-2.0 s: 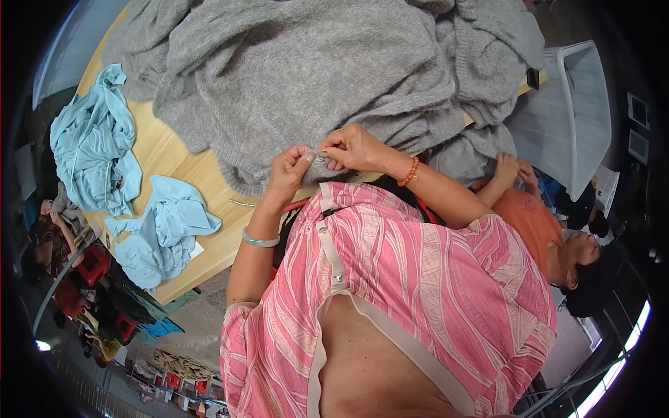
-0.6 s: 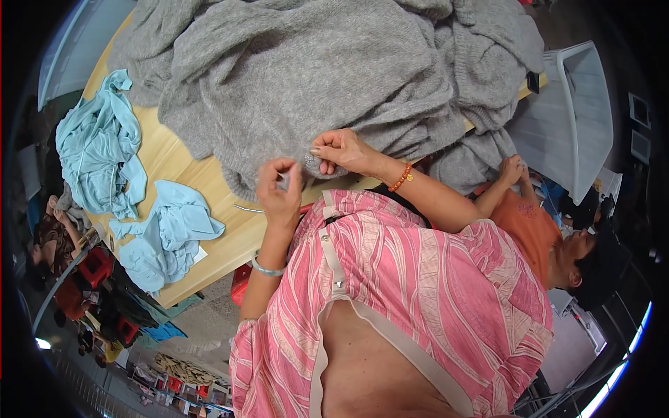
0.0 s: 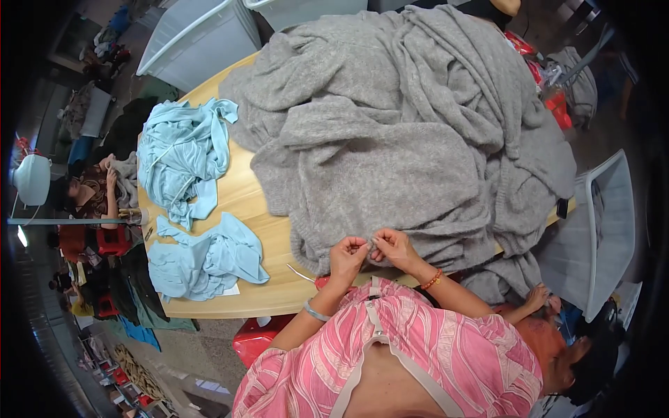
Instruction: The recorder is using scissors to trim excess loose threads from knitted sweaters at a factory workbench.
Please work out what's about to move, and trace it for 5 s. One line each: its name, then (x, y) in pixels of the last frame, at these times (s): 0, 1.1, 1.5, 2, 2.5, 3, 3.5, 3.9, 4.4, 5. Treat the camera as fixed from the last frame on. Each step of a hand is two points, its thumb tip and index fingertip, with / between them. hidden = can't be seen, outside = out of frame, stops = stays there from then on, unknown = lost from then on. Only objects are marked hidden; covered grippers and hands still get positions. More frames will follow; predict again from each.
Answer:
grey knitted sweater with jeweled buttons: (376, 188) (373, 194) (359, 179) (228, 141) (210, 222) (274, 241) (269, 230) (267, 156) outside outside
left hand: (367, 243)/(364, 241) (318, 240)/(296, 226) (321, 238)/(321, 226) (260, 211)/(215, 166) (186, 225)/(214, 203) (271, 245)/(282, 234) (259, 222)/(267, 215) (231, 235)/(253, 233) (250, 249)/(263, 248) (322, 290)/(321, 271)
right hand: (375, 239)/(373, 242) (383, 236)/(384, 205) (344, 234)/(335, 194) (95, 223)/(113, 129) (244, 248)/(240, 222) (286, 256)/(287, 224) (285, 250)/(288, 231) (244, 95)/(242, 86) (281, 102)/(278, 68) (345, 293)/(347, 277)

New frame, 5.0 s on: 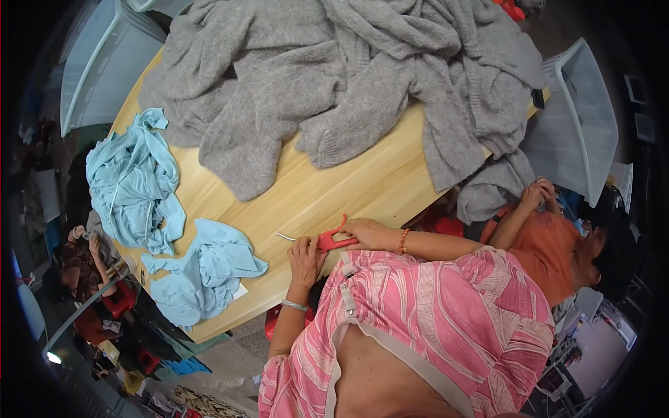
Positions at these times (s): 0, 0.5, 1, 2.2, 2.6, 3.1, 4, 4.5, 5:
red air blow gun with metal nozzle: (332, 240) (368, 189) (481, 40) (344, 196) (405, 192) (417, 197) (403, 183) (431, 154) (401, 152)
grey knitted sweater: hidden (387, 7) (387, 7) (362, 63) (336, 68) (338, 72) (347, 49) (343, 64) (260, 114)
left hand: (325, 254)/(317, 236) (334, 202)/(330, 175) (373, 48)/(392, 31) (332, 193)/(345, 167) (318, 129)/(284, 118) (320, 115)/(322, 104) (342, 105)/(332, 97) (277, 113)/(296, 94) (214, 235)/(213, 228)
right hand: (349, 248)/(344, 232) (370, 212)/(370, 197) (460, 53)/(476, 47) (363, 226)/(356, 197) (411, 202)/(419, 194) (421, 201)/(425, 179) (410, 196)/(413, 184) (420, 161)/(426, 157) (400, 158)/(406, 154)

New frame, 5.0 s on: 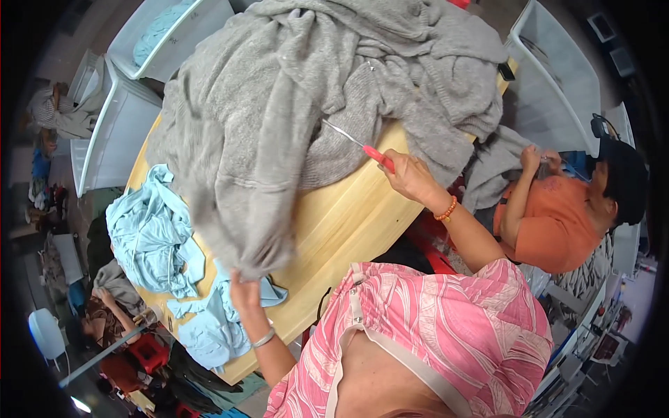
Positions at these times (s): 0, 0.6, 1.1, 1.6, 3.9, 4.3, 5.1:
red air blow gun with metal nozzle: (378, 158) (396, 147) (386, 117) (360, 91) (338, 167) (343, 162) (432, 134)
grey knitted sweater: (256, 157) (255, 110) (255, 91) (256, 85) (152, 304) (158, 261) (158, 261)
left hand: (232, 272)/(231, 267) (302, 76)/(288, 75) (302, 86)/(303, 84) (301, 80)/(302, 77) (80, 322)/(83, 311) (146, 229)/(132, 230) (362, 62)/(376, 31)
right hand: (381, 165)/(387, 161) (401, 152)/(404, 146) (392, 124)/(393, 116) (375, 98)/(376, 88) (343, 177)/(343, 168) (346, 174)/(347, 167) (429, 141)/(432, 132)

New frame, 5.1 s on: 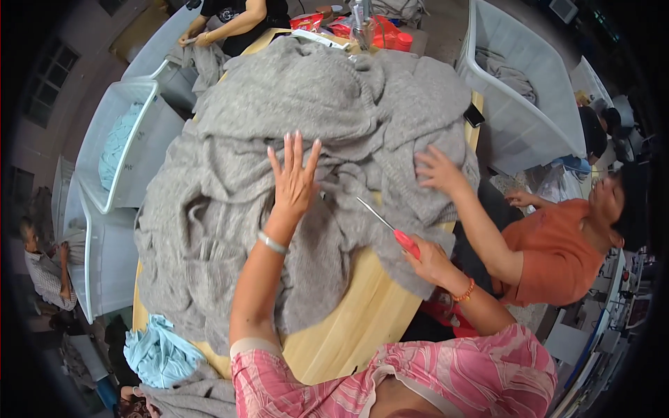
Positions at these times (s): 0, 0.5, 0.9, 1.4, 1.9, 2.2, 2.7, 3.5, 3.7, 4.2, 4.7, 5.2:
red air blow gun with metal nozzle: (407, 243) (417, 233) (410, 205) (417, 210) (423, 212) (411, 213) (354, 258) (372, 250) (352, 260) (376, 311) (422, 257) (414, 243)
grey knitted sweater: (277, 104) (273, 115) (215, 212) (221, 191) (221, 191) hidden hidden hidden hidden hidden hidden hidden
grey knitted sweater: hidden hidden (340, 88) (340, 88) (305, 92) (205, 241) (279, 303) (279, 303) (279, 303) (276, 295) (317, 323) (317, 323)
grey knitted sweater: hidden hidden hidden hidden hidden hidden hidden (286, 131) (286, 131) (286, 131) (287, 129) (256, 137)
left hand: (312, 181)/(316, 142) (214, 158)/(215, 136) (181, 321)/(163, 305) (333, 145)/(319, 91) (245, 112)/(245, 96) (140, 277)/(129, 264) (251, 344)/(228, 334) (327, 355)/(323, 351) (356, 323)/(341, 307) (322, 273)/(313, 293) (329, 189)/(326, 177) (120, 255)/(120, 250)
right hand: (404, 255)/(406, 241) (419, 241)/(421, 231) (408, 215)/(406, 206) (415, 218)/(411, 208) (421, 221)/(416, 210) (407, 224)/(401, 212) (353, 272)/(355, 260) (366, 264)/(367, 241) (350, 272)/(349, 258) (379, 324)/(363, 307) (418, 268)/(412, 252) (409, 256)/(405, 248)

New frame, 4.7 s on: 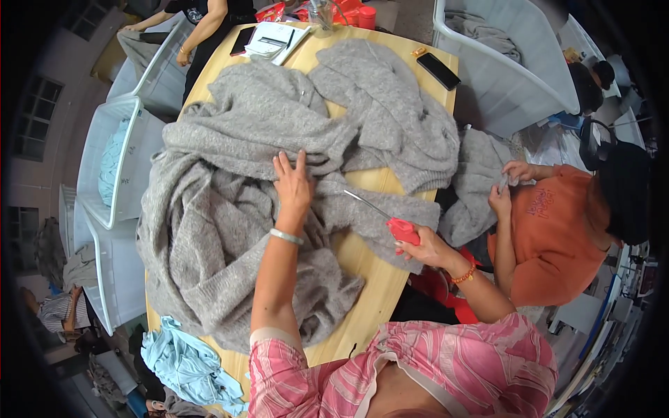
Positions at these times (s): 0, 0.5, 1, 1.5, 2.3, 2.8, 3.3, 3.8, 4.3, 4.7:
red air blow gun with metal nozzle: (402, 232) (391, 219) (364, 243) (377, 242) (378, 228) (395, 241) (383, 280) (341, 304) (363, 319) (352, 332)
grey knitted sweater: (261, 120) (227, 135) (212, 212) (220, 218) (221, 205) (225, 214) (212, 237) (206, 236) (194, 261) (213, 217)
left hand: (302, 173)/(297, 162) (115, 263)/(115, 260) (186, 406)/(182, 400) (308, 230)/(299, 215) (318, 194)/(298, 177) (326, 224)/(315, 217) (303, 261)/(301, 259) (231, 337)/(230, 332) (274, 324)/(274, 323) (195, 309)/(210, 300)
right hand: (398, 244)/(393, 227) (386, 233)/(383, 224) (362, 260)/(357, 247) (377, 254)/(372, 235) (383, 237)/(376, 218) (396, 255)/(390, 238) (385, 292)/(378, 274) (345, 314)/(328, 298) (367, 329)/(354, 310) (355, 334)/(338, 323)

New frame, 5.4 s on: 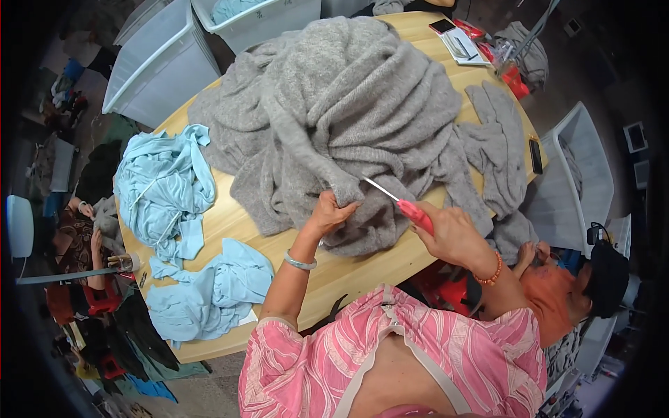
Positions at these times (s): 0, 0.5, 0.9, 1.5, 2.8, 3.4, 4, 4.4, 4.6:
red air blow gun with metal nozzle: (415, 215) (415, 241) (387, 218) hidden (436, 231) (391, 277) (487, 155) (434, 196) (424, 178)
grey knitted sweater: (361, 219) (361, 219) (361, 219) (361, 219) (361, 219) (349, 210) (378, 149) (346, 168) (332, 174)
grey knitted sweater: (355, 104) (347, 115) (372, 120) (530, 132) (501, 133) stops
left hand: (356, 203)/(356, 197) (359, 210)/(344, 219) (327, 239)/(313, 204) (531, 180)/(529, 176) (377, 261)/(365, 236) (334, 255)/(331, 249) (342, 169)/(333, 136) (357, 257)/(352, 236) (342, 255)/(341, 244)
right hand: (419, 230)/(418, 208) (416, 252)/(417, 233) (402, 233)/(399, 224) (566, 121)/(556, 107) (434, 239)/(435, 216) (396, 287)/(393, 272) (479, 165)/(480, 157) (429, 204)/(430, 185) (417, 187)/(422, 171)

